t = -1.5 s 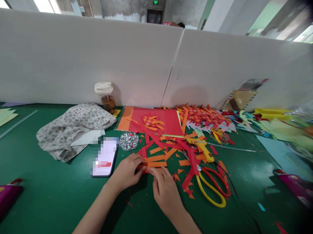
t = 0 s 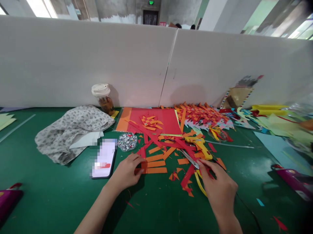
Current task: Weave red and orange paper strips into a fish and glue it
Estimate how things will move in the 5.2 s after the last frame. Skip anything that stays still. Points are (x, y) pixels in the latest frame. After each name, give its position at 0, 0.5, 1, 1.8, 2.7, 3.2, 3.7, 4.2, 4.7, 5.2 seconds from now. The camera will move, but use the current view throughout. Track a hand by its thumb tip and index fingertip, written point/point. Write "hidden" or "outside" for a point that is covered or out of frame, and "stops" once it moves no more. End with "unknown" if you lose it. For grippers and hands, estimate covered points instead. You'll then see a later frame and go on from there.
woven red and orange paper piece: (153, 167) (147, 167) (145, 166) (150, 166) (148, 166) (152, 166) stops
long red paper strip: (195, 159) (161, 185) (155, 176) (147, 167) (155, 185) (151, 182) (152, 186) (152, 189) (153, 192) (154, 193)
left hand: (140, 169)/(146, 162) (139, 170)/(146, 163) (136, 171)/(145, 161) (138, 170)/(147, 161) (137, 170)/(146, 162) (139, 169)/(148, 165) (141, 169)/(148, 165) (139, 156)/(140, 152) (142, 160)/(146, 148) (144, 163)/(150, 153)
right hand: (200, 164)/(200, 162) (152, 166)/(152, 164) (150, 156)/(151, 152) (149, 176)/(151, 176) (151, 170)/(153, 169) (153, 172)/(152, 170) (151, 181)/(146, 173) (151, 183)/(146, 175) (151, 184)/(147, 177) (152, 184)/(148, 177)

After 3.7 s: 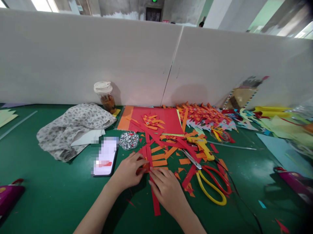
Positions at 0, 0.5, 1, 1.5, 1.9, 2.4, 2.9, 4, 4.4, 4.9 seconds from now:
long red paper strip: (154, 185) (154, 188) (155, 192) (155, 192) (155, 193) (155, 188) (155, 188) (156, 187) (158, 188) (155, 171)
left hand: (143, 168)/(150, 165) (141, 155)/(142, 151) (144, 159)/(148, 147) (146, 162)/(152, 152) (147, 168)/(153, 162) (148, 168)/(152, 162) (146, 171)/(145, 161) (148, 162)/(147, 156) (150, 162)/(147, 157) (138, 149)/(143, 146)
right hand: (153, 181)/(147, 172) (153, 183)/(148, 174) (153, 183)/(149, 176) (153, 183)/(150, 176) (155, 183)/(151, 178) (159, 172)/(154, 162) (160, 172)/(154, 163) (162, 174)/(155, 166) (162, 169)/(152, 155) (160, 163)/(154, 157)

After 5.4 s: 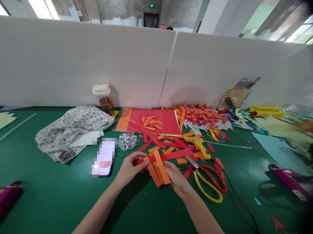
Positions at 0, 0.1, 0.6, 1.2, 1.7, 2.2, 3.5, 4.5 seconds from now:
long red paper strip: (174, 155) (174, 155) (171, 157) (170, 156) (170, 156) (170, 156) (163, 154) (166, 154)
left hand: (149, 162)/(147, 158) (149, 162)/(147, 158) (150, 166)/(150, 159) (142, 160)/(144, 155) (152, 167)/(156, 160) (146, 161)/(151, 157) (154, 170)/(158, 161) (163, 176)/(157, 162)
right hand: (159, 161)/(154, 164) (166, 158)/(157, 161) (168, 169)/(173, 159) (172, 169)/(175, 165) (102, 229)/(102, 201) outside/(103, 222) (164, 167)/(158, 156) (169, 170)/(165, 153)

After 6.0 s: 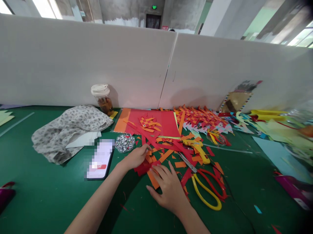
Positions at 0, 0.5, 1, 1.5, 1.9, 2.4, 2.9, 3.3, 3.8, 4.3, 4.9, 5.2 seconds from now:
woven red and orange paper piece: (152, 170) (153, 172) (155, 173) (155, 176) (153, 179) (155, 180) (155, 182) (155, 184) (157, 177) (157, 177) (156, 173) (156, 173)
left hand: (148, 149)/(152, 151) (150, 153)/(153, 153) (152, 167)/(149, 160) (151, 167)/(150, 158) (152, 164)/(154, 159) (156, 166)/(152, 161) (157, 169)/(156, 169) (157, 169)/(156, 170) (153, 163)/(153, 162) (154, 165)/(154, 164) (152, 164)/(149, 160) (151, 162)/(148, 159)
right hand: (149, 186)/(148, 170) (152, 187)/(151, 175) (161, 173)/(161, 162) (159, 176)/(158, 163) (159, 176)/(158, 164) (162, 169)/(162, 162) (162, 169)/(164, 161) (162, 169)/(165, 162) (165, 169)/(168, 157) (165, 170)/(170, 158) (166, 172)/(169, 157) (166, 175)/(167, 159)

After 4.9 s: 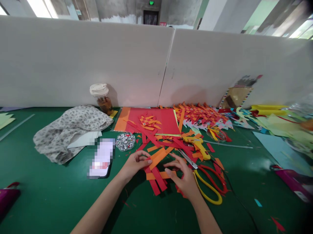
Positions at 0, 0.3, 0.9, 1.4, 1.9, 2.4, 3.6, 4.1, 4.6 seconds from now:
woven red and orange paper piece: (156, 170) (156, 170) (157, 169) (159, 173) (155, 162) (152, 168) (155, 160) (154, 161) (152, 163)
left hand: (153, 161)/(149, 158) (152, 159)/(148, 157) (152, 159)/(148, 156) (158, 170)/(157, 163) (156, 161)/(156, 158) (155, 166)/(153, 167) (156, 174)/(151, 150) (158, 173)/(152, 153) (156, 169)/(152, 153)
right hand: (167, 169)/(170, 154) (167, 171)/(168, 156) (169, 169)/(169, 156) (168, 166)/(172, 156) (161, 169)/(167, 155) (162, 169)/(161, 155) (161, 165)/(165, 155) (159, 167)/(163, 155) (158, 172)/(160, 158)

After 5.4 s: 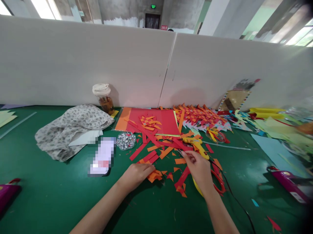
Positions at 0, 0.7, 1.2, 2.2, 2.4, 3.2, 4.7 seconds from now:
folded red paper strip: (182, 146) (182, 151) (190, 159) (174, 159) (174, 155) (166, 166) (174, 169)
left hand: (149, 172)/(157, 170) (136, 163)/(146, 163) (136, 159)/(142, 160) (140, 154)/(139, 161) (141, 155)/(140, 161) (151, 176)/(157, 170) (148, 178)/(147, 171)
right hand: (183, 153)/(183, 154) (185, 156)/(189, 160) (192, 174)/(191, 172) (180, 167)/(180, 162) (181, 166)/(179, 164) (167, 164)/(169, 158) (159, 185)/(156, 188)

